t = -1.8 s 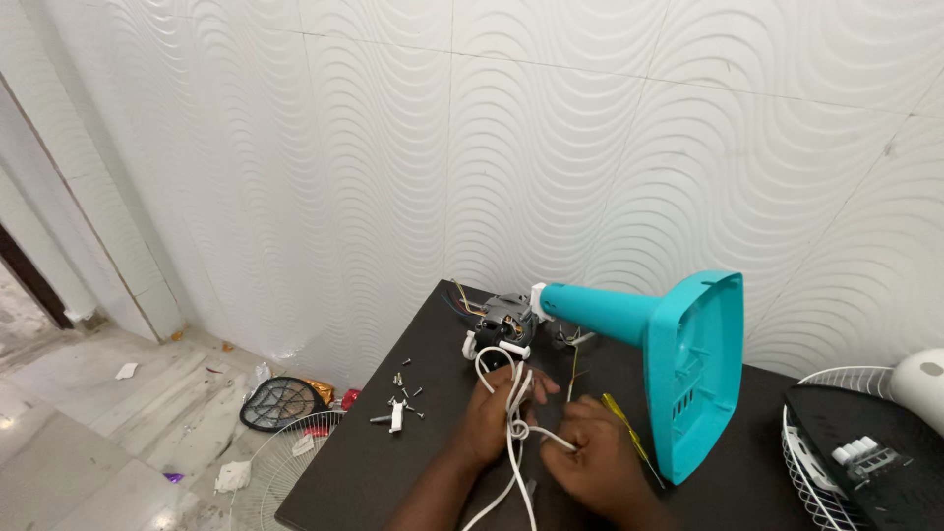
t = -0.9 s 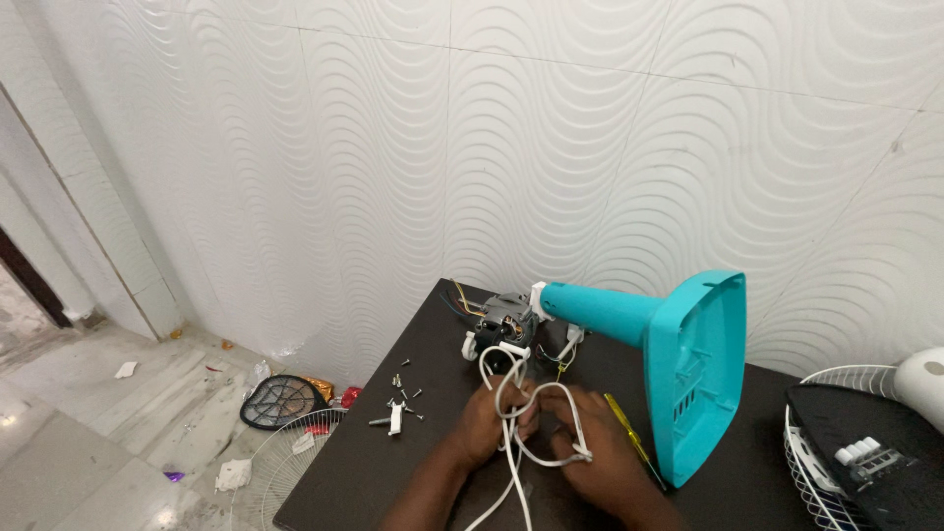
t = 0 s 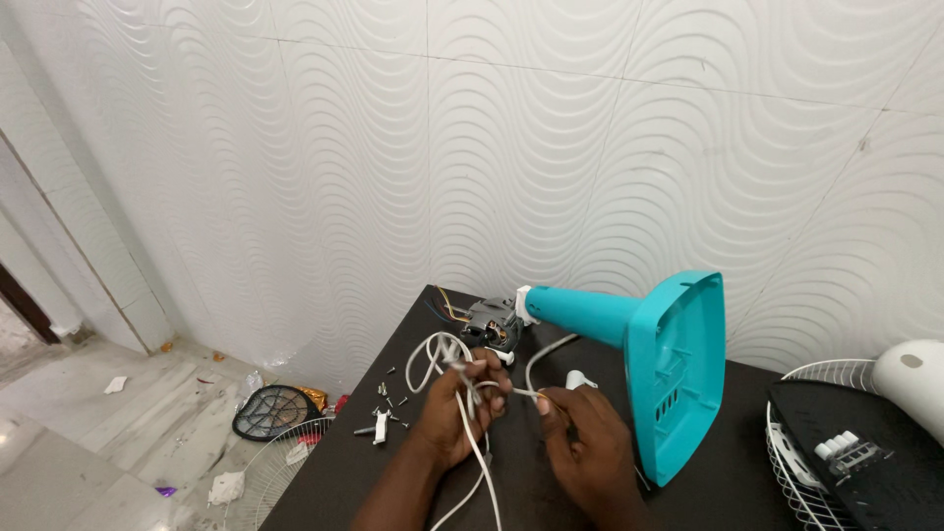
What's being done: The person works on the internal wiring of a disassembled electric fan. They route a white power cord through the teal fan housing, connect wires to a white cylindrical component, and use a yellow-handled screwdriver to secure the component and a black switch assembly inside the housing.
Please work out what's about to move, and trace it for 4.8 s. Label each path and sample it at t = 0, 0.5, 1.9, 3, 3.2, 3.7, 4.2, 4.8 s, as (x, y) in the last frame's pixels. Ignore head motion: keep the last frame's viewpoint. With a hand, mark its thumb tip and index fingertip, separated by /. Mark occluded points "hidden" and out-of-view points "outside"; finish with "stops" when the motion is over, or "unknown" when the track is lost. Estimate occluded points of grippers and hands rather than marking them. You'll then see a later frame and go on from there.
white power cord: (466, 392) (488, 410) (549, 440) (597, 491) (598, 492) (626, 480) (625, 446) (622, 439)
white cylindrical capacitor with wires: (578, 381) (582, 415) (685, 403) (669, 414) (668, 417) (668, 415) (653, 402) (658, 397)
left hand: (480, 358)/(494, 364) (526, 382)/(531, 382) (558, 439)/(541, 374) (517, 450)/(552, 349) (519, 379)/(563, 332) (645, 399)/(631, 295) (639, 321)/(641, 305) (647, 350)/(593, 292)
right hand: (541, 403)/(546, 393) (593, 372)/(604, 360) (690, 277)/(693, 269) (662, 304)/(665, 293) (661, 304)/(666, 294) (660, 307)/(665, 297) (661, 331)/(671, 286) (675, 307)/(671, 295)

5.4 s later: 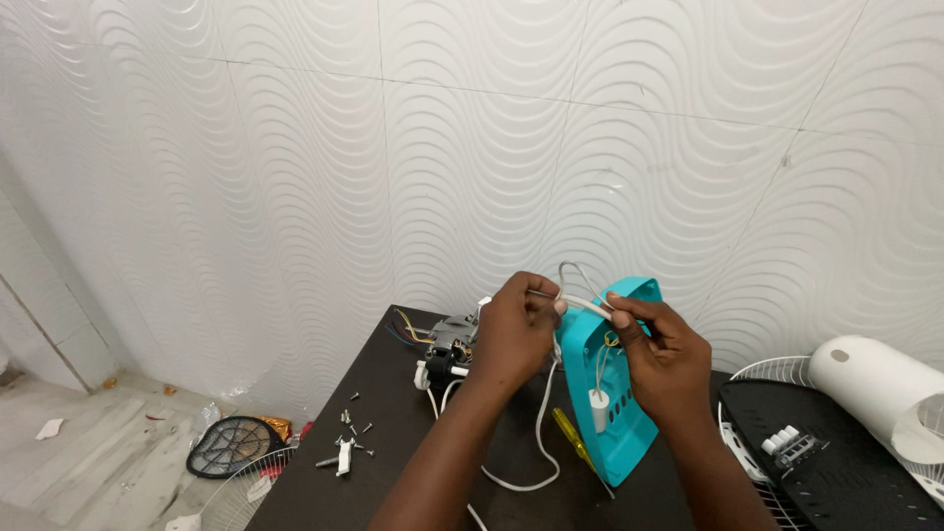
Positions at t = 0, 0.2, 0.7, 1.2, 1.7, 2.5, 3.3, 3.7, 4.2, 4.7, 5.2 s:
teal fan housing: (602, 372) (603, 374) (609, 380) (626, 382) (616, 359) (607, 358) (605, 351) (608, 355) (605, 350) stops
white power cord: (543, 420) (550, 420) (554, 439) (543, 440) (536, 434) stops
white cylindrical capacitor with wires: (599, 410) (601, 414) (607, 417) (603, 448) (614, 420) hidden hidden hidden (653, 418) (650, 410) (647, 401)
left hand: (563, 305)/(550, 292) (595, 300)/(579, 283) (599, 339)/(574, 275) (563, 349)/(557, 297) (540, 353)/(536, 312) (527, 361)/(518, 311) (521, 365)/(537, 321) (521, 367)/(538, 323) (519, 359)/(525, 315) stops
right hand: (613, 316)/(611, 300) (614, 321)/(618, 297) (632, 328)/(639, 308) (631, 376)/(631, 347) (595, 396)/(608, 381) (612, 397)/(614, 373) (557, 397)/(575, 353) (544, 399)/(550, 357) (571, 393)/(578, 355) (585, 382)/(579, 365) (557, 389)/(565, 347)

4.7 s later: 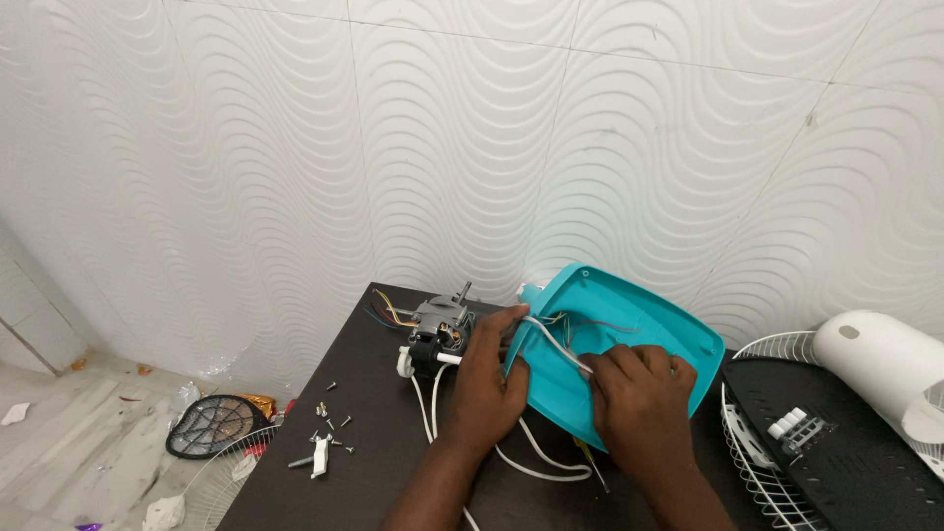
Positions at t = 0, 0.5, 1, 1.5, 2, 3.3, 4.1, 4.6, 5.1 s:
white power cord: (533, 441) (532, 438) (533, 439) (533, 442) (532, 443) (532, 439) (533, 440) (530, 462) (515, 487)
left hand: (521, 356)/(524, 306) (522, 356)/(524, 307) (518, 353)/(525, 310) (513, 355)/(524, 309) (512, 352)/(520, 305) (510, 353)/(527, 300) (509, 350)/(526, 298) (511, 355)/(509, 319) (502, 349)/(497, 315)
right hand: (592, 378)/(585, 359) (561, 387)/(569, 340) (597, 419)/(601, 383) (592, 387)/(581, 363) (593, 366)/(585, 349) (592, 361)/(581, 348) (608, 379)/(600, 356) (590, 376)/(585, 360) (574, 392)/(567, 375)

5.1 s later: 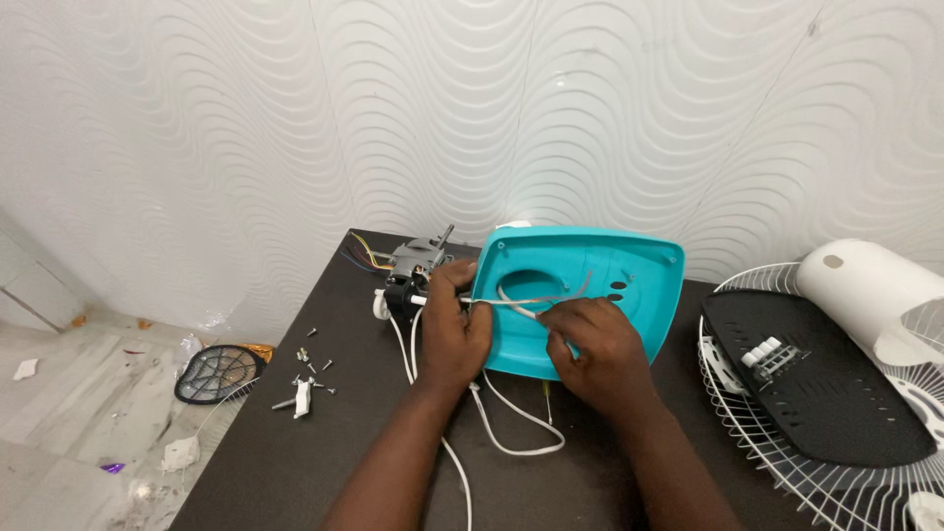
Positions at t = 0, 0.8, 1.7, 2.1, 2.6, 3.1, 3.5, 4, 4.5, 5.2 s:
white power cord: (494, 428) (484, 439) (480, 445) (482, 445) (484, 444) (483, 445) (481, 448) (491, 457) stops
white cylindrical capacitor with wires: hidden hidden (609, 365) (571, 358) (585, 367) (580, 362) (592, 349) (592, 325) (614, 323) (581, 324)
left hand: (480, 296)/(475, 261) (515, 299)/(483, 239) (513, 313)/(486, 244) (536, 321)/(476, 244) (512, 297)/(477, 241) (500, 299)/(503, 259) (512, 308)/(543, 285) (557, 316)/(533, 310) (546, 306)/(527, 302) (531, 312)/(522, 298)
right hand: (553, 336)/(545, 320) (563, 323)/(568, 308) (604, 324)/(604, 304) (567, 327)/(564, 306) (571, 394)/(593, 336) (567, 380)/(584, 337) (591, 370)/(584, 337) (592, 337)/(585, 309) (614, 332)/(607, 306) (586, 344)/(578, 314)

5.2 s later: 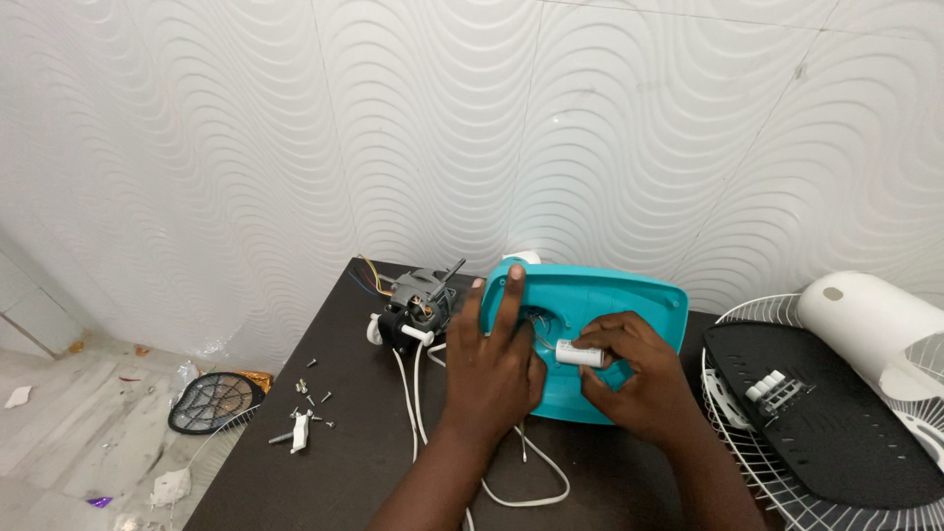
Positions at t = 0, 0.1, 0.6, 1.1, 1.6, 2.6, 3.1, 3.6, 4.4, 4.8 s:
white power cord: (493, 491) (492, 491) (493, 491) (489, 493) (486, 495) (482, 494) (482, 495) (481, 494) (472, 486) (472, 486)
left hand: (530, 341)/(521, 327) (529, 348)/(523, 322) (524, 331)/(522, 313) (533, 322)/(490, 270) (533, 326)/(492, 271) (533, 330)/(489, 271) (529, 328)/(490, 269) (525, 326)/(492, 268) (501, 333)/(491, 275) (455, 294)/(466, 261)
right hand: (584, 374)/(576, 344) (584, 377)/(578, 347) (580, 365)/(591, 322) (575, 360)/(575, 331) (588, 356)/(583, 330) (584, 366)/(586, 338) (576, 370)/(576, 330) (575, 366)/(580, 343) stops

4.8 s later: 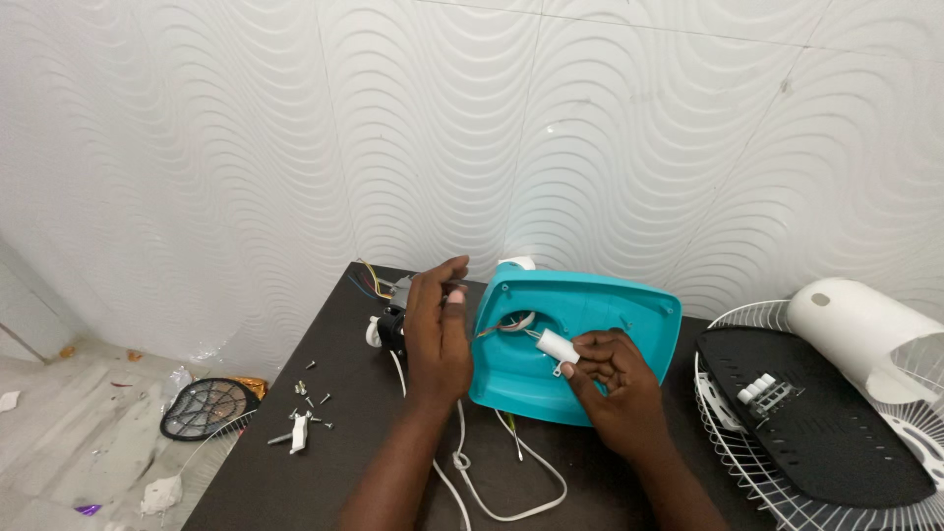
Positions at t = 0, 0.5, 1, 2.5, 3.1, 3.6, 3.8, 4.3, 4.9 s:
white power cord: (466, 472) (459, 462) (455, 458) outside stops
left hand: (454, 294)/(464, 261) (453, 356)/(451, 346) (462, 338)/(460, 336) (325, 362)/(326, 351) (322, 401)/(311, 398) (317, 400)/(307, 400) (321, 382)/(310, 381) (532, 398)/(527, 387) (556, 373)/(549, 363)

